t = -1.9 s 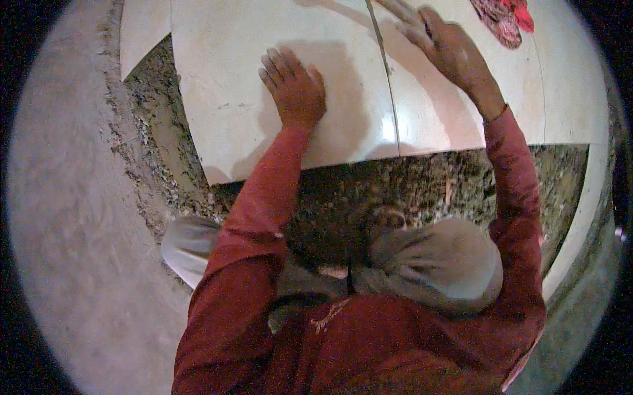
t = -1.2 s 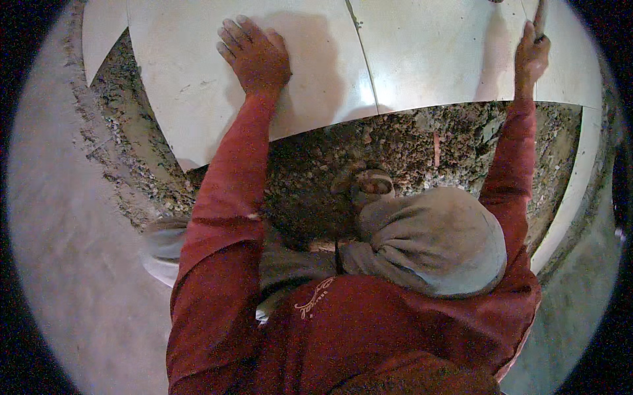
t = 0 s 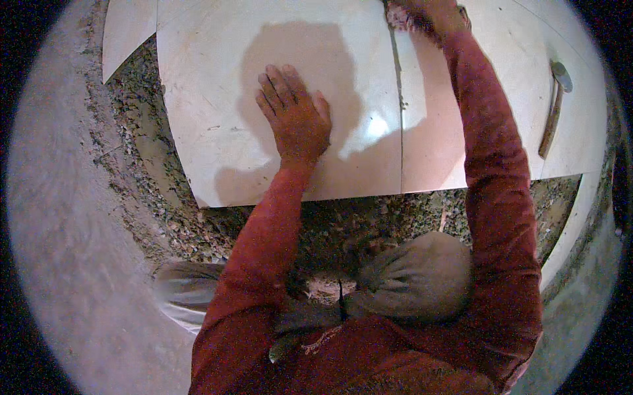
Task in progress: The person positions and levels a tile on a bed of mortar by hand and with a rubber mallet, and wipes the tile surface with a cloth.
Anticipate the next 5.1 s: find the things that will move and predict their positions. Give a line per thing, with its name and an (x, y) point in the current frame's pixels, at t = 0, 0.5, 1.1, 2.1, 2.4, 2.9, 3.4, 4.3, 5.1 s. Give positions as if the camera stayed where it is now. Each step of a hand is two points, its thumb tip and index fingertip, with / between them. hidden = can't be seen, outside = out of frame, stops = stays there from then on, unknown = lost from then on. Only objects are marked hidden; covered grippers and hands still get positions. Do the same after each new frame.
red and striped cloth: (420, 15) (425, 178) (471, 15) (166, 25) outside outside outside (518, 166) (406, 98)
left hand: (318, 95)/(287, 68) (310, 88)/(280, 66) (332, 83)/(298, 59) unknown
right hand: outside (407, 185)/(396, 166) (533, 17)/(523, 10) (161, 37)/(158, 23) (215, 8)/outside outside outside (533, 150)/(540, 125) (395, 77)/(387, 50)

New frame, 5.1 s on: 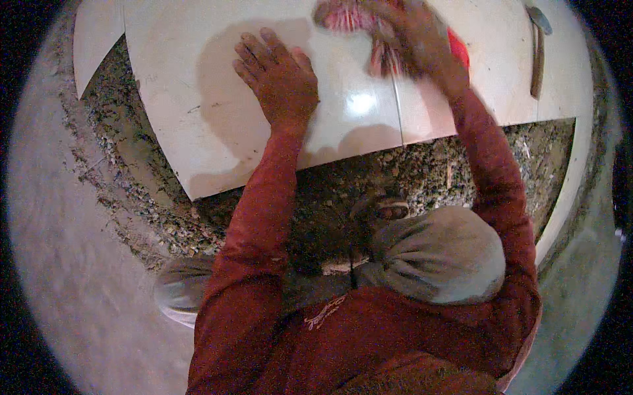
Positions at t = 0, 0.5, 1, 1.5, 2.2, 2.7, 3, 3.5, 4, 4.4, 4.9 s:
rubber mallet with wooden handle: (539, 49) (539, 49) (539, 49) (539, 49) (539, 49) (539, 49) (539, 49) (539, 49) (533, 37) (536, 52) (567, 52)
red and striped cloth: (391, 38) outside outside (198, 202) (220, 196) (202, 110) (260, 144) (505, 56) (506, 19) stops
left hand: (297, 52)/(264, 32) (311, 56)/(274, 34) (319, 63)/(276, 43) (316, 62)/(285, 43) (312, 214)/(307, 207) (312, 230)/(304, 220) (317, 215)/(312, 205) (284, 162)/(279, 146) (411, 153)/(406, 121) (405, 117)/(394, 76) (401, 110)/(394, 71)
right hand: (375, 27)/(363, 3) outside (130, 44)/(123, 37) (169, 235)/(163, 224) (206, 203)/(188, 197) (181, 103)/(161, 90) (267, 151)/(252, 147) (505, 39)/(495, 22) (519, 57)/(523, 47) (524, 58)/(526, 59) (551, 58)/(544, 58)

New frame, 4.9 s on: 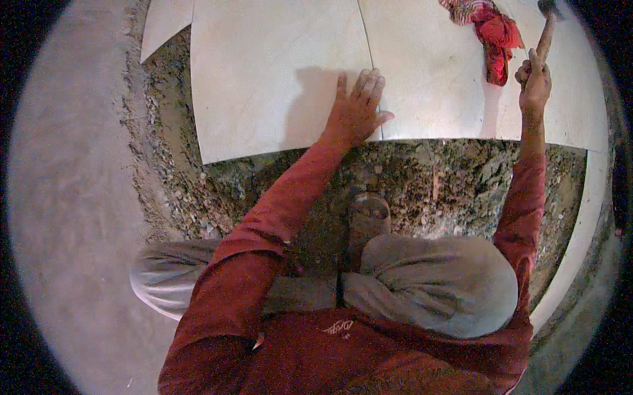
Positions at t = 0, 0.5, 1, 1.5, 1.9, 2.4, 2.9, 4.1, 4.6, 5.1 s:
rubber mallet with wooden handle: (545, 39) (447, 25) (463, 30) (472, 33) (465, 26) outside (196, 51) (357, 7) (390, 37) outside
left hand: (390, 112)/(380, 76) (365, 3)/outside outside (226, 13)/(210, 16) (224, 27)/(203, 28) (254, 96)/(222, 75) (254, 95)/(224, 72) (255, 89)/(245, 58) (272, 110)/(253, 61) (265, 117)/(247, 65)
right hand: (533, 52)/(528, 57) (434, 51)/(436, 53) (442, 53)/(445, 56) (452, 53)/(452, 57) (446, 51)/(446, 54) (312, 29)/(320, 20) (224, 66)/(237, 54) (365, 41)/(384, 36) (400, 48)/(418, 39) (369, 28)/(390, 23)

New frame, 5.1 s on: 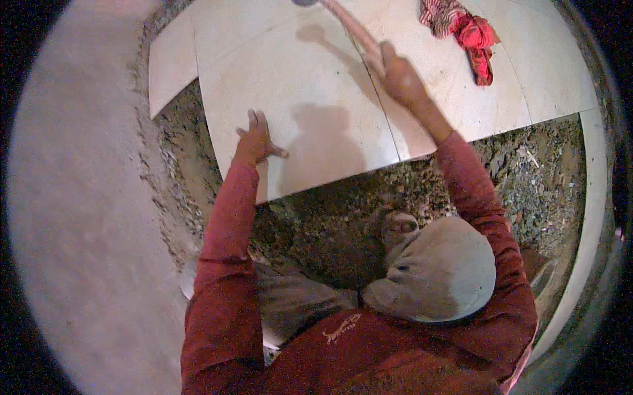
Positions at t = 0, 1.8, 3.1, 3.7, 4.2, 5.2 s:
rubber mallet with wooden handle: (349, 24) (337, 34) (409, 88) (350, 100) (338, 125) (518, 60)
right hand: (366, 61)/(382, 53) (342, 57)/(359, 46) (393, 74)/(407, 70) (383, 133)/(394, 121) (373, 155)/(387, 143) (514, 78)/(519, 86)

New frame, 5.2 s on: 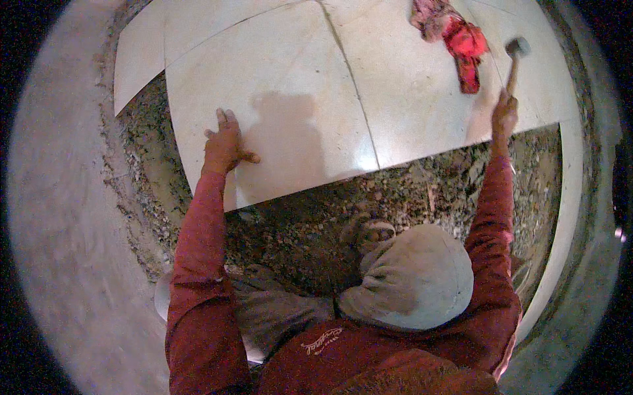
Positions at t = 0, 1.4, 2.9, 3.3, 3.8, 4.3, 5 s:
rubber mallet with wooden handle: (512, 75) (503, 62) stops
red and striped cloth: (457, 38) (231, 32) (393, 204) (446, 76) (376, 47) (308, 28) (440, 44)
left hand: (256, 159)/(231, 108) (264, 167)/(235, 118) (264, 148)/(240, 104) (262, 145)/(241, 105) (263, 159)/(239, 117) stops
right hand: (506, 92)/(509, 99) (217, 46)/(215, 30) (414, 212)/(410, 194) (466, 78)/(459, 57) (351, 56)/(351, 32) (267, 27)/(268, 7) (402, 12)/outside

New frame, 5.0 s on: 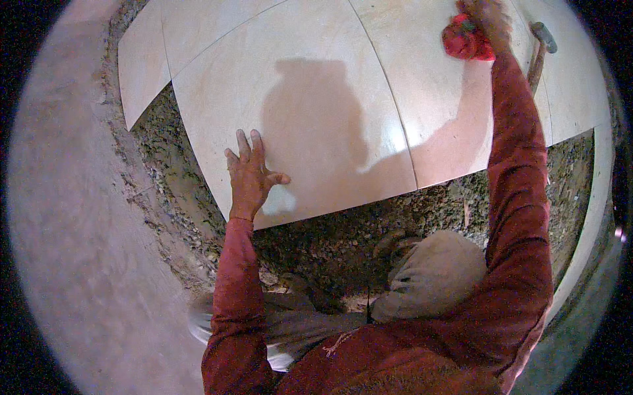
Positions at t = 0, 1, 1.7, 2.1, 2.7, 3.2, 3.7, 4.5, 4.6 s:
rubber mallet with wooden handle: (538, 59) (538, 59) (538, 59) (538, 59) (538, 59) (538, 59) (535, 51) (431, 78) (434, 77)
red and striped cloth: (470, 35) (437, 177) (520, 91) stops
left hand: (287, 177)/(256, 132) (286, 157)/(260, 115) (407, 144)/(406, 113) (382, 42)/(365, 14) (438, 92)/(416, 60) (419, 108)/(397, 80) (406, 143)/(366, 124) (405, 129)/(354, 112) unknown
right hand: outside (436, 215)/(432, 197) (459, 73)/(474, 55) (479, 76)/(489, 60) unknown

